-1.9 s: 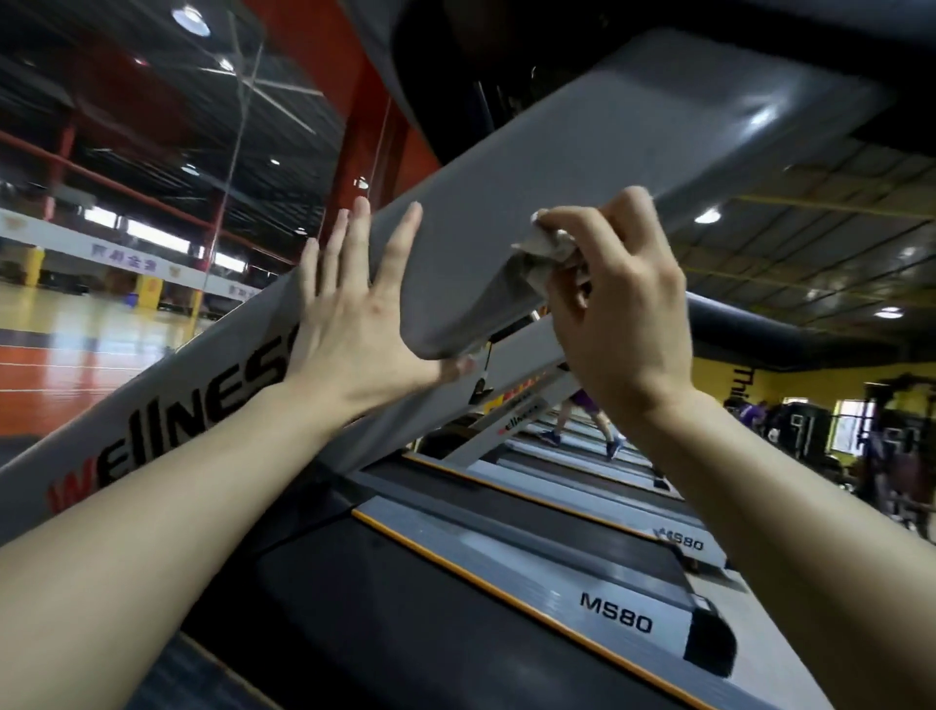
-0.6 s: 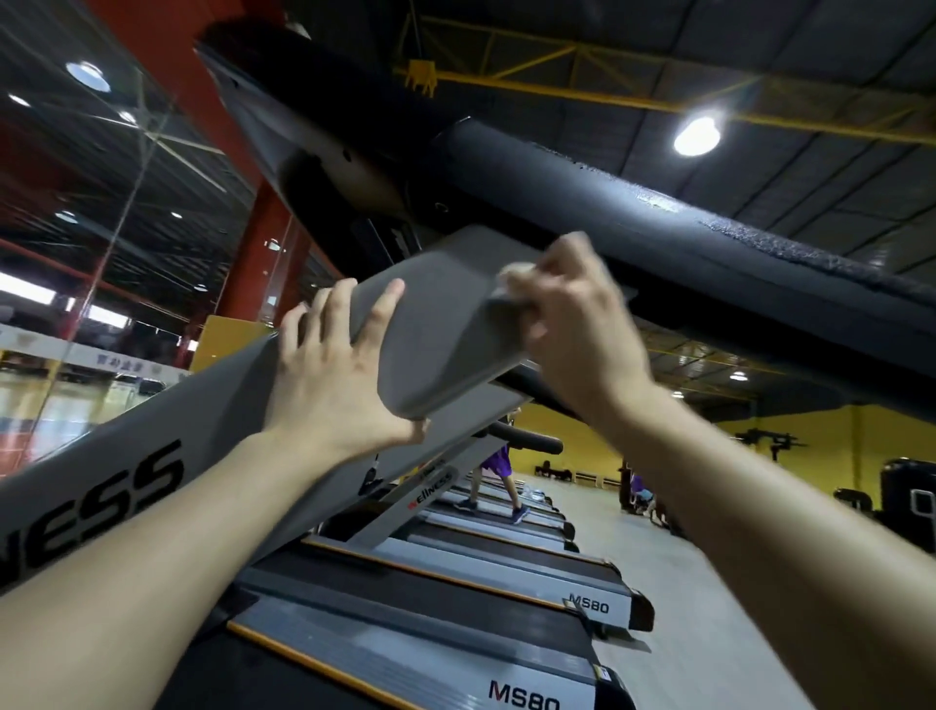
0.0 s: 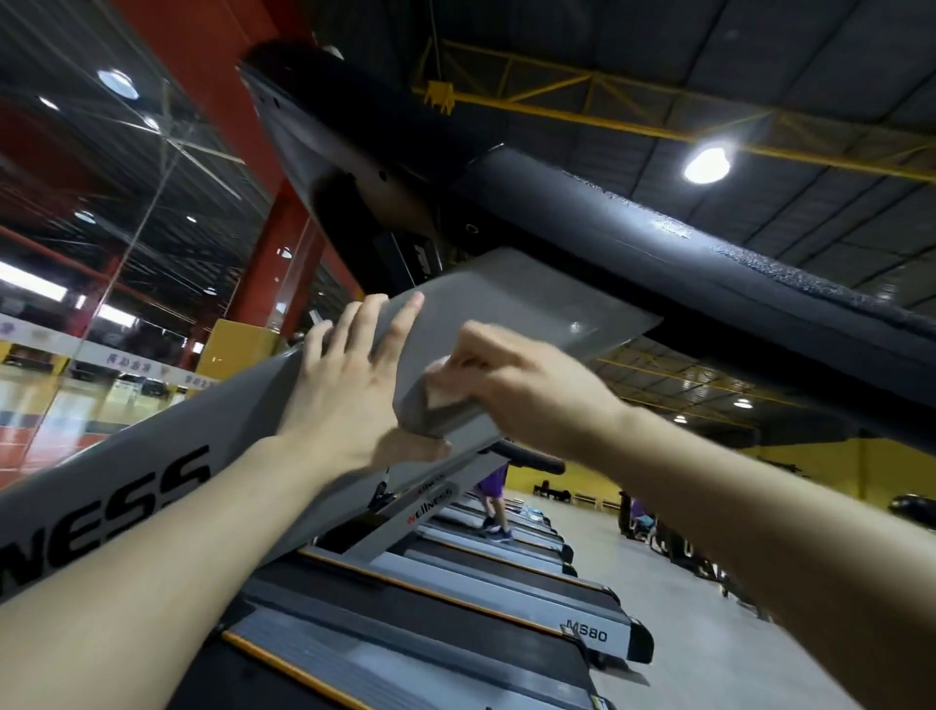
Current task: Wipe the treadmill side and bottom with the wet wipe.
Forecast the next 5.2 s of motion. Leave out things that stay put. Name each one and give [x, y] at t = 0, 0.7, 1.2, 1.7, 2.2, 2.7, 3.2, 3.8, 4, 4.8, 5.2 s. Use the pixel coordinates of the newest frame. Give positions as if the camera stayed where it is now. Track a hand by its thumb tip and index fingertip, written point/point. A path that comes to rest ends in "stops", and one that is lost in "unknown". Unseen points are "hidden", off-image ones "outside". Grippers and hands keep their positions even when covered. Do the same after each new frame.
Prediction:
crumpled white wet wipe: [437, 378] [348, 351] [416, 297] [424, 362] [409, 359] [406, 290] [451, 336] [312, 387] [220, 478] [196, 497] [192, 440]
left hand: [462, 446]/[415, 287] [405, 464]/[341, 299] [410, 468]/[344, 301] [407, 469]/[343, 307] [407, 470]/[343, 308] [294, 523]/[242, 343] [280, 534]/[224, 359] [218, 552]/[180, 415] [161, 598]/[132, 502] [158, 709]/[132, 598] [144, 476]/[164, 405]
right hand: [485, 370]/[447, 369] [358, 368]/[349, 355] [418, 307]/[403, 312] [440, 371]/[421, 364] [423, 369]/[420, 369] [417, 299]/[426, 294] [470, 355]/[453, 345] [339, 419]/[322, 392] [250, 485]/[232, 469] [217, 523]/[198, 469] [237, 470]/[213, 399]

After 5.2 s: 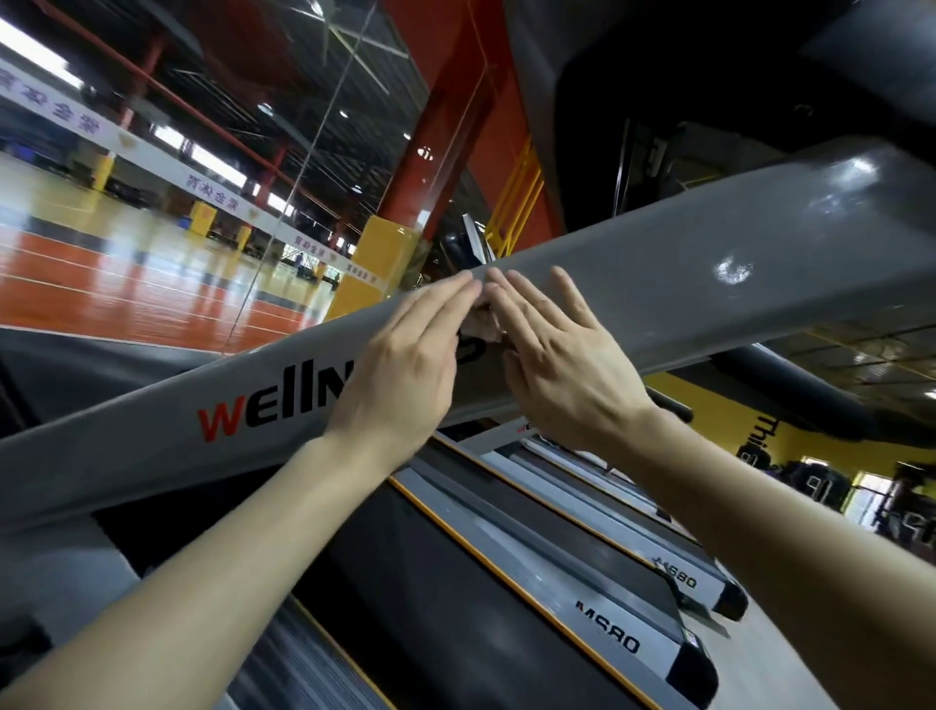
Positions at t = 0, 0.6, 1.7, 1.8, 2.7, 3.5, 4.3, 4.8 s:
crumpled white wet wipe: [481, 310] [487, 292] [434, 305] [330, 329] [311, 385] [342, 333] [260, 390] [270, 388]
left hand: [447, 334]/[468, 274] [520, 368]/[499, 296] [454, 374]/[433, 309] [377, 373]/[338, 326] [370, 428]/[318, 383] [379, 383]/[344, 329] [286, 426]/[264, 381] unknown
right hand: [510, 345]/[498, 276] [530, 240]/[577, 263] [507, 283]/[522, 248] [507, 285]/[525, 257] [502, 287]/[523, 261] [461, 307]/[455, 264] [367, 333]/[417, 318] unknown

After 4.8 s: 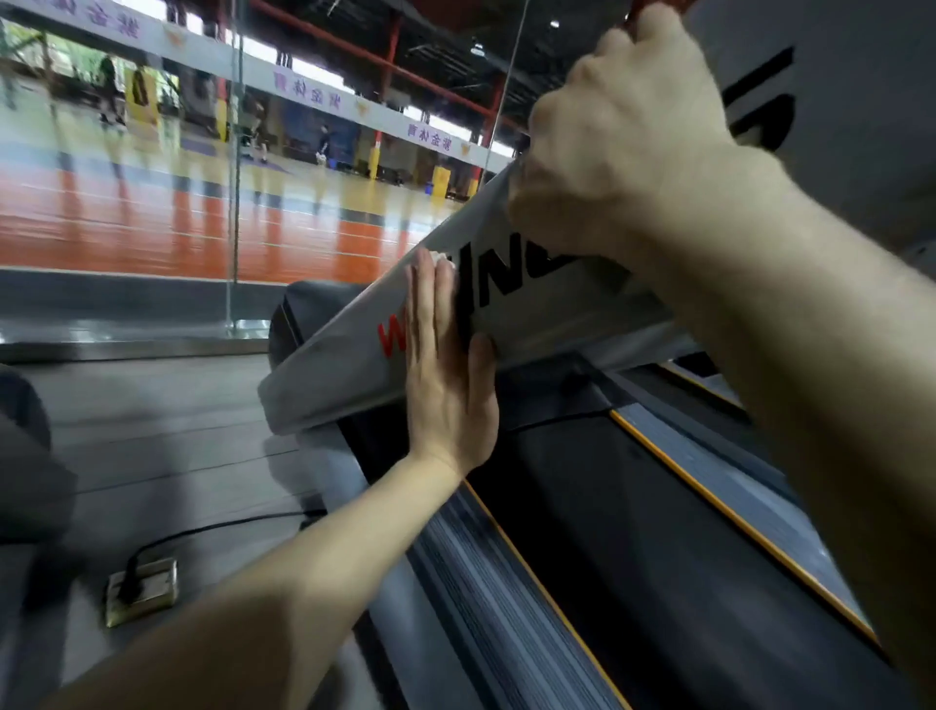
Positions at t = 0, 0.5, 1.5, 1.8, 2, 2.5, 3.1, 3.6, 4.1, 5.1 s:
crumpled white wet wipe: [429, 289] [439, 285] [378, 350] [387, 328] [396, 308] [457, 278] [480, 207] [494, 255] [352, 391] [351, 391]

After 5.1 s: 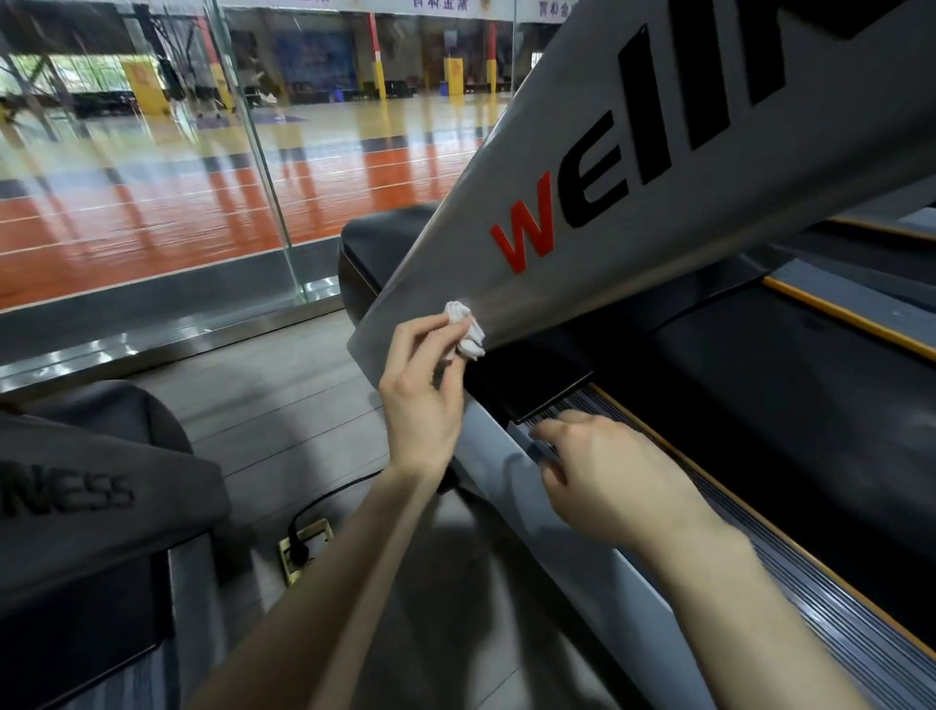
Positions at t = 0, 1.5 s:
crumpled white wet wipe: [464, 331] [438, 315]
left hand: [456, 349]/[462, 321] [434, 338]/[433, 310]
right hand: [544, 451]/[530, 434] [496, 480]/[495, 484]

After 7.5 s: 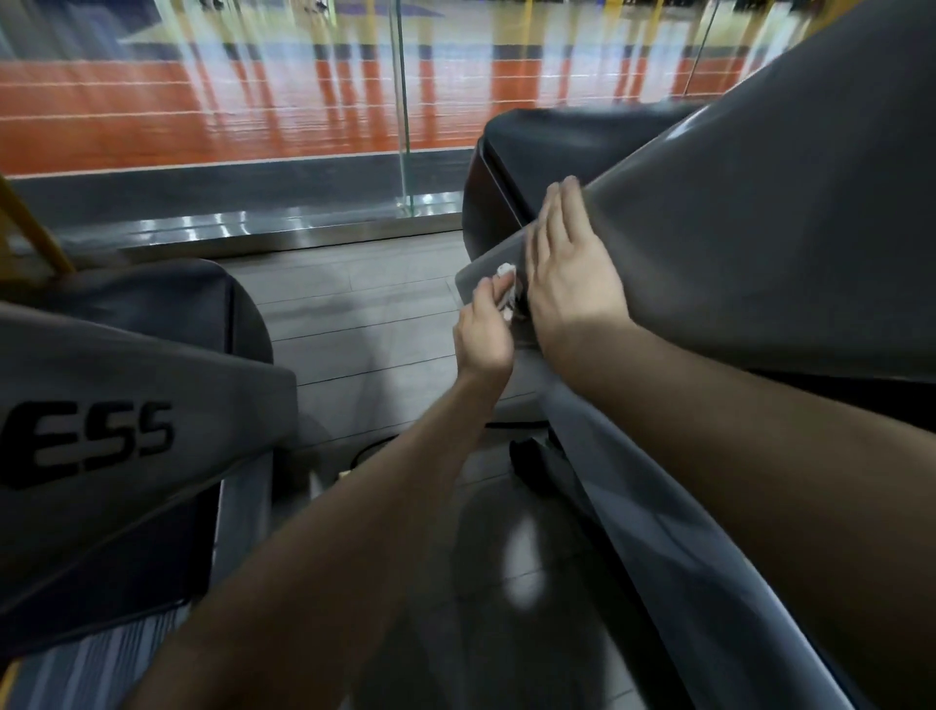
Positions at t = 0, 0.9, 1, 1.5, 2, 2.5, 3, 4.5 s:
crumpled white wet wipe: [506, 288] [679, 303] [708, 309] [917, 660] outside hidden hidden hidden
left hand: [486, 284]/[522, 279] [669, 340]/[673, 289] [696, 349]/[692, 295] [904, 665]/[932, 623] outside unknown
right hand: [541, 299]/[547, 214] outside/[847, 652] outside outside unknown

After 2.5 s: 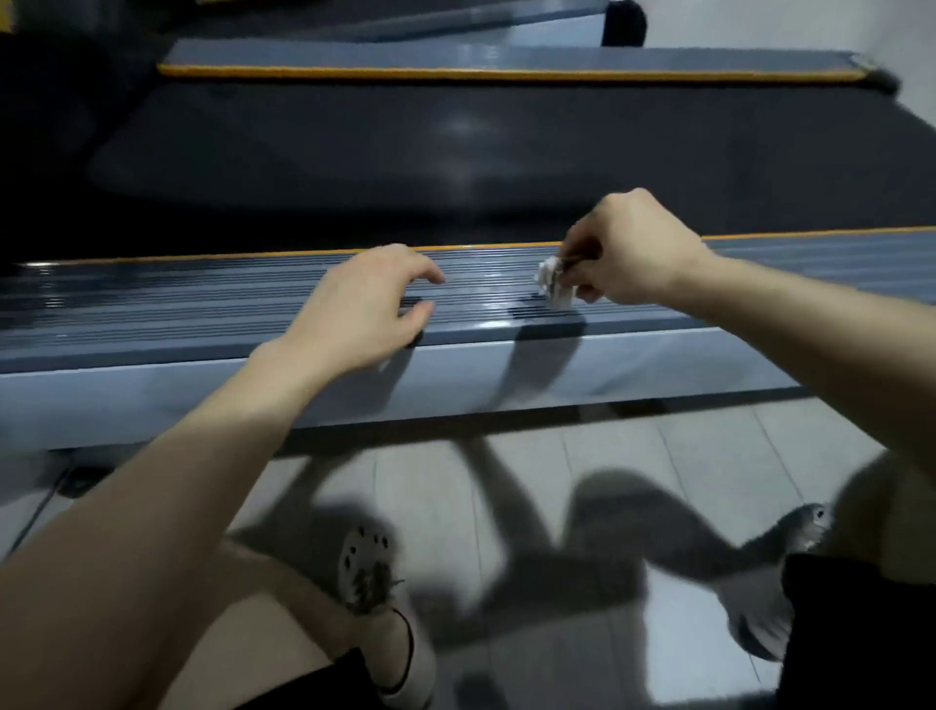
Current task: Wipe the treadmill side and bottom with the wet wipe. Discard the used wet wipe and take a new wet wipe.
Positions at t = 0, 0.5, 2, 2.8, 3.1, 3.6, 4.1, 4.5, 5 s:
crumpled white wet wipe: [554, 283] [900, 300] outside outside outside hidden hidden hidden hidden
left hand: [434, 300]/[445, 278] [760, 311]/[761, 293] outside outside outside unknown
right hand: [584, 275]/[573, 280] outside/[917, 307] outside outside outside outside outside outside outside

